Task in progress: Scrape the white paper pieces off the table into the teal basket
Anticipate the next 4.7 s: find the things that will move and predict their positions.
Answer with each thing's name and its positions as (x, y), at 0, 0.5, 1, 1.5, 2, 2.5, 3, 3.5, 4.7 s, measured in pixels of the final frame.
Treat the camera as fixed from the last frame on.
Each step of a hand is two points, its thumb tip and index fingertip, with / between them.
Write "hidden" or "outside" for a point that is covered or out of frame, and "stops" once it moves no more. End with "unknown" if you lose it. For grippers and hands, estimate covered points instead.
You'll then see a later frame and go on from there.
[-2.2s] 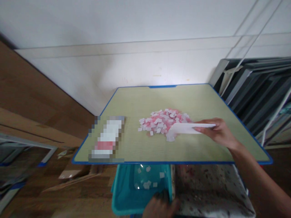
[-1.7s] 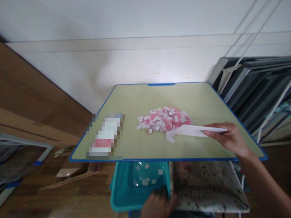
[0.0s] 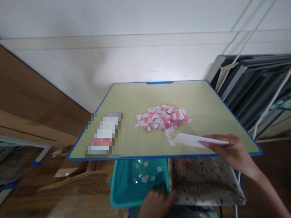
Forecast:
white scraper card: (199, 141) (200, 134) (201, 135) (193, 140) (196, 139) (195, 142) (196, 135) (184, 141) (186, 143)
small bunch of white paper pieces: (171, 138) (167, 140) (167, 140) (165, 144) (166, 143) (167, 145) (168, 145) (157, 149) (146, 170)
right hand: (204, 145)/(199, 144) (204, 139)/(200, 137) (207, 139)/(202, 138) (198, 142)/(193, 141) (201, 143)/(196, 140) (201, 146)/(197, 145) (201, 140)/(196, 138) (191, 147)/(186, 145) (191, 146)/(186, 145)

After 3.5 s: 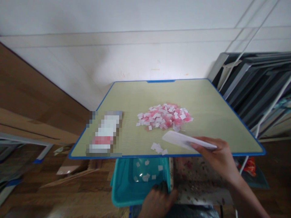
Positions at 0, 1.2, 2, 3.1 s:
white scraper card: (186, 140) (188, 142) (177, 145) (205, 126)
small bunch of white paper pieces: (159, 148) (147, 169) stops
right hand: (193, 146)/(188, 144) (193, 145)/(188, 144) (184, 148)/(181, 147) (213, 129)/(210, 128)

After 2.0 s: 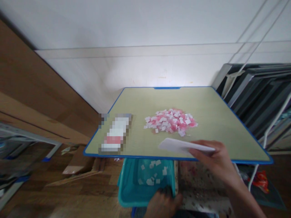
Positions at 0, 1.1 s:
white scraper card: (183, 147) (210, 130)
right hand: (190, 149)/(186, 149) (218, 134)/(215, 133)

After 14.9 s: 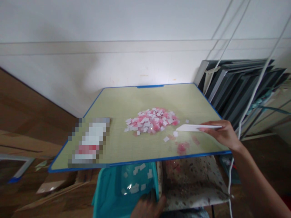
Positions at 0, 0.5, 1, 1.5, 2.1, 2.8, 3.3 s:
white scraper card: (196, 128) (200, 131) (204, 126) (190, 131) (191, 130) (209, 131) (187, 131)
small bunch of white paper pieces: (175, 134) (177, 135) (182, 128) (175, 134) (172, 134) (183, 127) (183, 127)
right hand: (201, 130)/(199, 129) (205, 133)/(203, 132) (208, 130)/(207, 129) (194, 133)/(192, 132) (196, 132)/(193, 131) (215, 133)/(214, 132) (192, 134)/(195, 137)

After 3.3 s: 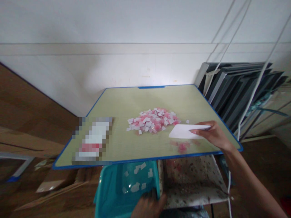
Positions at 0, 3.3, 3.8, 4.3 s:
white scraper card: (187, 131) (206, 124) (202, 128) (191, 137)
small bunch of white paper pieces: (183, 127) (183, 127) (180, 135) (176, 141)
right hand: (192, 133)/(195, 136) (210, 126)/(210, 124) (207, 132)/(206, 130) (196, 140)/(194, 140)

